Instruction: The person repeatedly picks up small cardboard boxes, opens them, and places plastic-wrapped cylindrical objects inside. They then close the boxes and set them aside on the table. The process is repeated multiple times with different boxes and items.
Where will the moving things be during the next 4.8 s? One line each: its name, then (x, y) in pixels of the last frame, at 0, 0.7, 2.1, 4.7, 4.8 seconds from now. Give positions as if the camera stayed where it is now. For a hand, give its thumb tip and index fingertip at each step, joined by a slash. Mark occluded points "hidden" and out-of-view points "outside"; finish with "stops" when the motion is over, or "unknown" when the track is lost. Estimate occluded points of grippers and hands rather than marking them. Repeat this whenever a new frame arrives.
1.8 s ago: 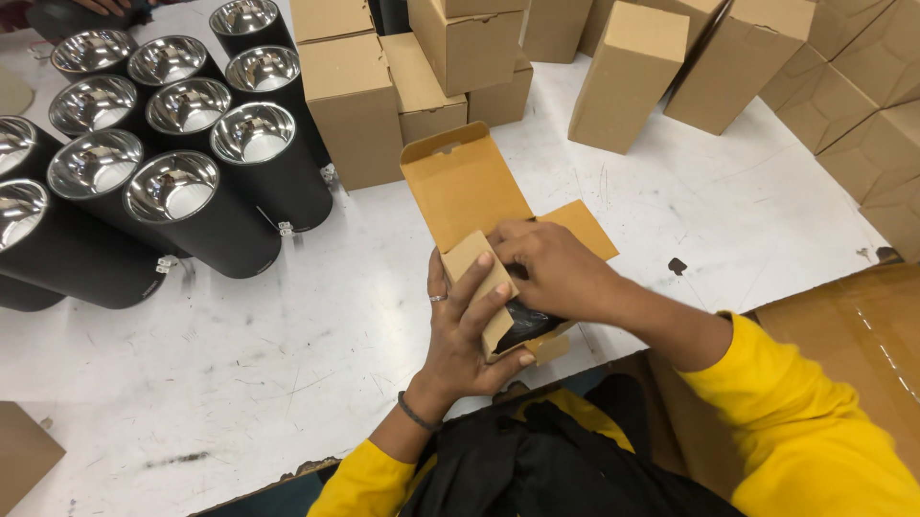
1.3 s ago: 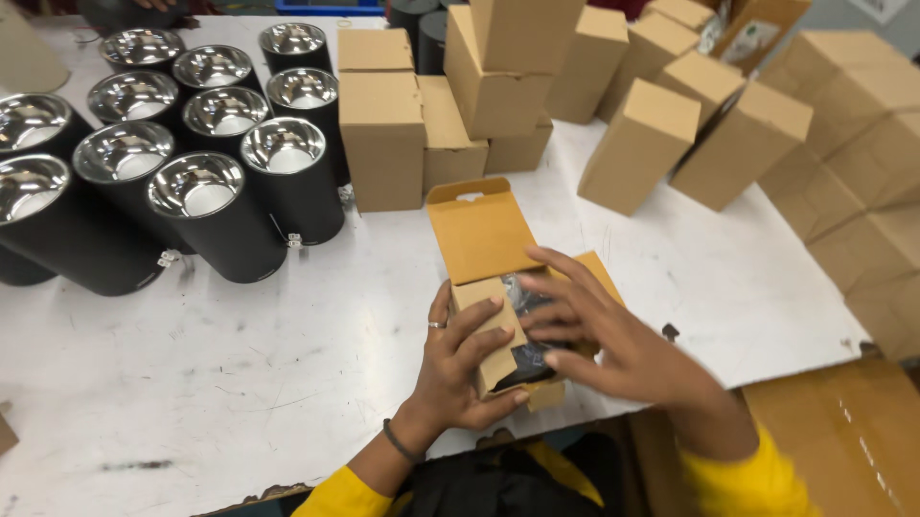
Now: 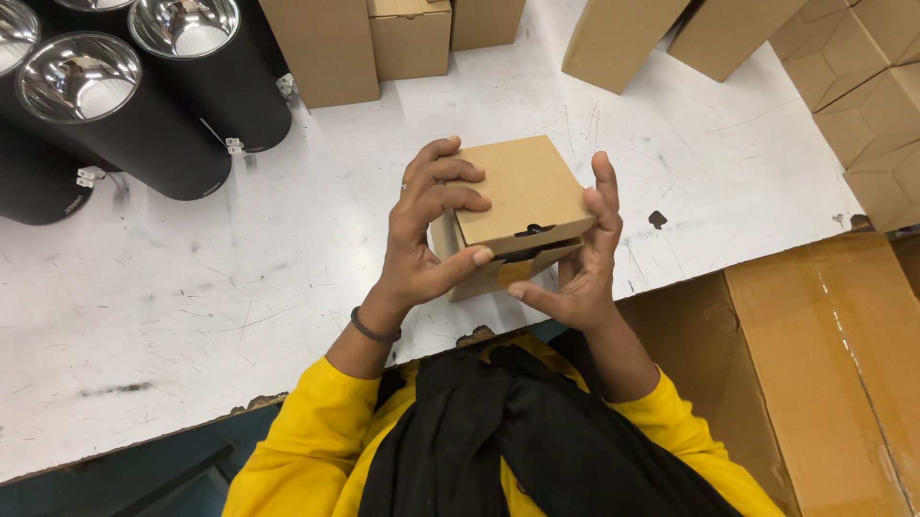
left hand: (490, 253)/(480, 210) (489, 241)/(476, 236) (516, 285)/(490, 226) (641, 253)/(638, 208) (635, 254)/(635, 207)
right hand: (510, 290)/(590, 189) (520, 309)/(566, 256) (534, 292)/(572, 174) unknown

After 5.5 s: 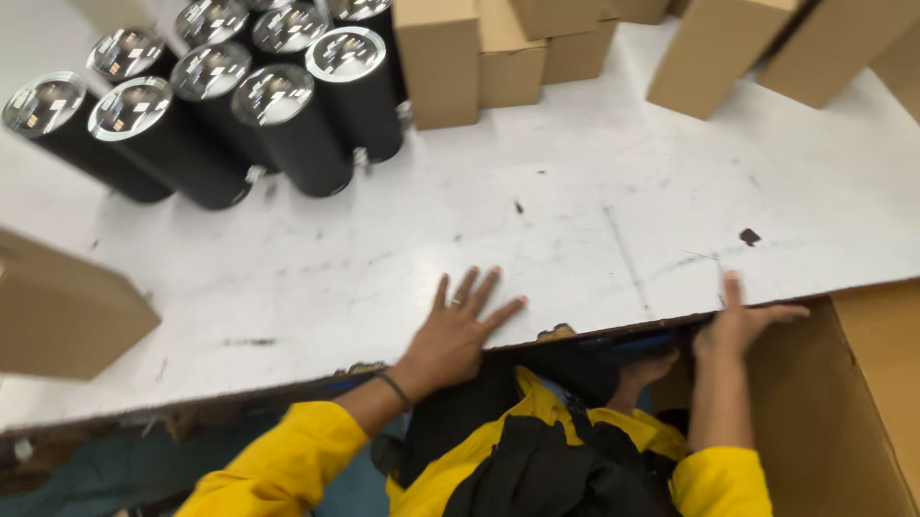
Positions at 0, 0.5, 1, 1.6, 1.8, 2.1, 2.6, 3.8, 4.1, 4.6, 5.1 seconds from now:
small brown cardboard box: (65, 309) (65, 309) (65, 309) (65, 309) (65, 309) (65, 309) (331, 327) (507, 195) (479, 196) (455, 230) (484, 219)
small brown cardboard box: hidden hidden hidden outside outside outside (335, 201) (634, 126) stops
left hand: (474, 346)/(523, 294) (431, 360)/(466, 304) (436, 362)/(475, 319) (324, 220)/(311, 162) outside outside (309, 159)/(328, 142) (538, 205)/(513, 154) (529, 187)/(510, 168) (510, 175)/(518, 144) (539, 237)/(539, 168)
right hand: (729, 278)/(790, 303) (770, 267)/(763, 250) (783, 268)/(772, 255) (714, 242)/(718, 227) (640, 262)/(667, 239) (477, 269)/(502, 227) (415, 320)/(435, 265) (547, 269)/(558, 217) (533, 266)/(554, 226) (517, 253)/(528, 214) (533, 255)/(537, 257)

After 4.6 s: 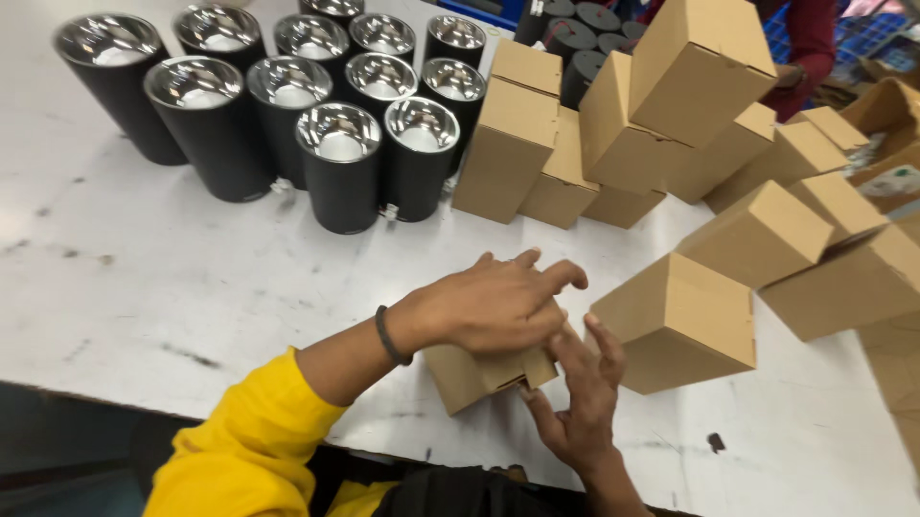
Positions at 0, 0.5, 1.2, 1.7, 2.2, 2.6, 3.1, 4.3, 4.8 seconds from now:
small brown cardboard box: (489, 359) (521, 348) (528, 342) (527, 333) (536, 309) (514, 314) (586, 372) (501, 294) (516, 293)
clear plastic bag: hidden hidden (547, 369) (547, 369) (526, 327) (514, 324) (581, 362) (502, 305) (676, 348)
left hand: (563, 325)/(576, 288) (567, 393)/(587, 318) (489, 199)/(505, 182) (568, 315)/(531, 303) (532, 384)/(515, 313) (514, 386)/(461, 333) (595, 436)/(567, 411) (461, 435)/(451, 293) (521, 371)/(492, 318)
right hand: (532, 387)/(561, 360) (546, 392)/(551, 400) (540, 409)/(545, 410) (537, 439)/(542, 403) (665, 327)/(665, 316) (659, 420)/(655, 374) (605, 378)/(634, 296) (675, 315)/(681, 311) (739, 328)/(748, 303)

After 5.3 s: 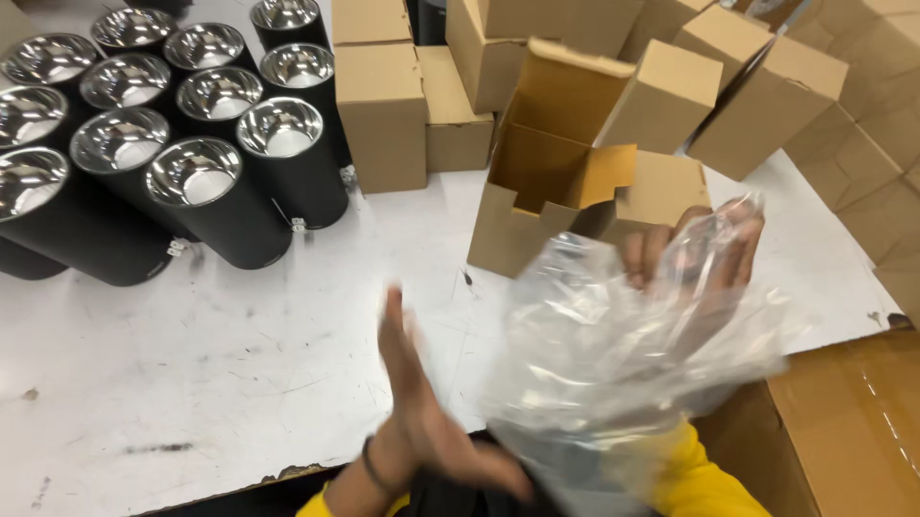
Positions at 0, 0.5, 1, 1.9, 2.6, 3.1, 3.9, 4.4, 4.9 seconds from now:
clear plastic bag: (618, 359) (353, 382) (458, 357) (493, 360) (460, 331) (442, 318) (469, 337) (456, 274) (138, 356)
left hand: (530, 435)/(433, 325) (171, 509)/(174, 501) (386, 356)/(366, 362) (370, 329)/(380, 342) (382, 303)/(390, 311) (371, 278)/(374, 293) (388, 341)/(403, 350) (230, 156)/(271, 127) (224, 309)/(218, 281)
right hand: (728, 211)/(726, 196) (554, 260)/(520, 217) (459, 254)/(400, 291) (491, 302)/(457, 296) (422, 274)/(421, 281) (427, 262)/(411, 270) (439, 333)/(406, 327) (454, 170)/(414, 164) (360, 292)/(299, 269)

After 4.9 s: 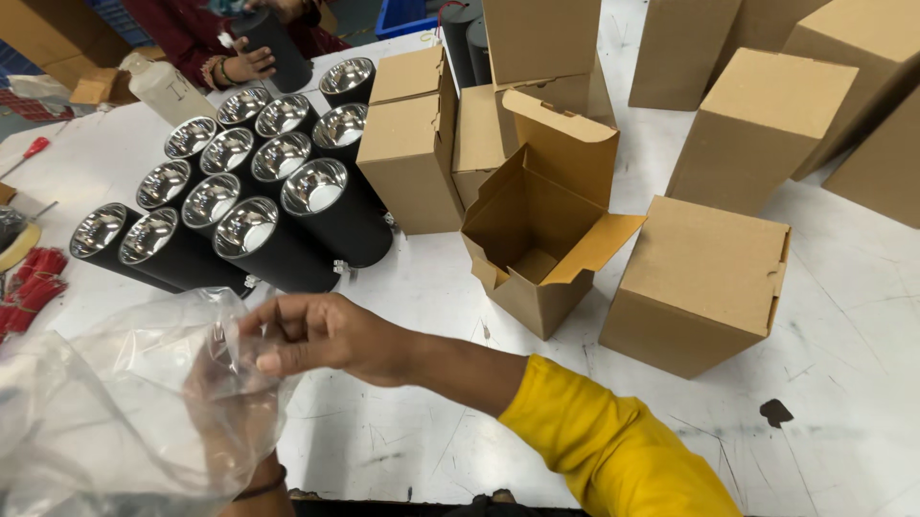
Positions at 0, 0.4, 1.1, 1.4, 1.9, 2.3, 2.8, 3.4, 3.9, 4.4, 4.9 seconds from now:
clear plastic bag: (129, 402) (315, 403) (299, 310) (384, 394) (411, 408) (444, 406) (439, 370) (423, 454) (465, 487) (486, 440) (442, 484)
black cylindrical light fixture with chrome reflector: (273, 247) (273, 247) (290, 281) (393, 343) (425, 410) (441, 404) (437, 372) (415, 461) (460, 491) (481, 447) (437, 490)
left hand: (227, 357)/(235, 331) (196, 363)/(215, 367) (224, 263)/(237, 277) (350, 324)/(354, 327) (345, 476)/(314, 358) (426, 468)/(423, 357) (430, 445)/(418, 364) outside/(375, 418) (369, 481)/(399, 453) outside/(391, 400) outside/(456, 441)
right hand: (273, 367)/(247, 338) (300, 325)/(301, 327) (278, 237)/(290, 234) (398, 290)/(401, 297) (497, 427)/(514, 334) (446, 470)/(460, 367) (446, 413)/(467, 345) (459, 437)/(451, 373) (517, 425)/(494, 366) (574, 499)/(580, 381) outside/(417, 389)

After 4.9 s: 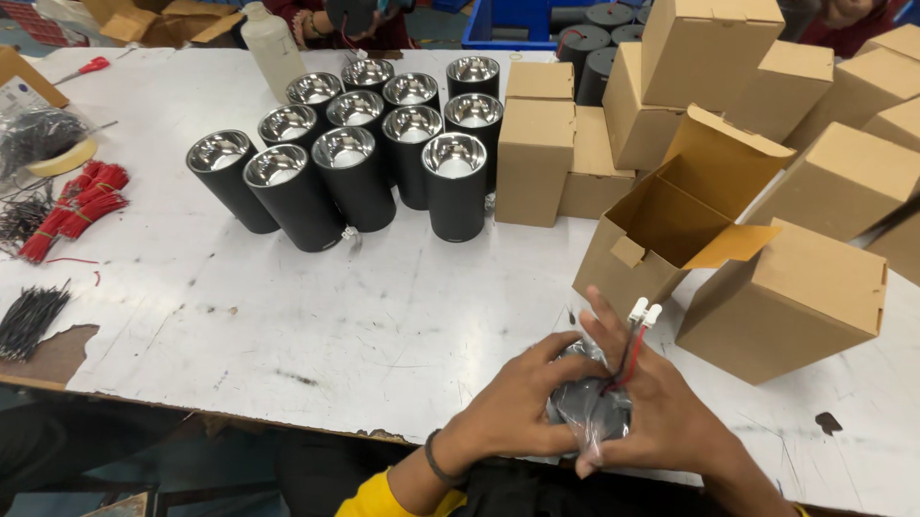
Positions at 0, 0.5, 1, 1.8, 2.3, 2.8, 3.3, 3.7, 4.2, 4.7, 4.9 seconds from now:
small brown cardboard box: (647, 237) (647, 237) (647, 237) (658, 237) (594, 286) (595, 320) (605, 324) (613, 319) (615, 322) (607, 308) (597, 305)
clear plastic bag: (589, 402) (586, 377) (558, 382) (588, 400) (775, 229) (645, 299) (616, 308) (620, 304) (625, 319) (611, 298) (598, 299)
black cylindrical light fixture with chrome reflector: (589, 405) (586, 381) (562, 385) (588, 402) (775, 244) (644, 302) (616, 311) (620, 307) (624, 321) (610, 300) (597, 301)
left hand: (589, 439)/(604, 369) (595, 408)/(595, 366) (555, 360)/(566, 340) (687, 177)/(711, 155) (590, 249)/(594, 169) (581, 276)/(600, 204) (554, 285)/(565, 218) (562, 286)/(571, 218) (560, 278)/(545, 222) (624, 368)/(550, 291) (619, 367)/(544, 292)
right hand: (582, 470)/(589, 312) (573, 433)/(588, 287) (556, 394)/(557, 350) (642, 457)/(552, 400) (782, 354)/(837, 275) (668, 351)/(619, 259) (618, 282)/(600, 256) (624, 277)/(602, 250) (601, 288)/(588, 277) (628, 310)/(594, 212) (619, 345)/(584, 225)

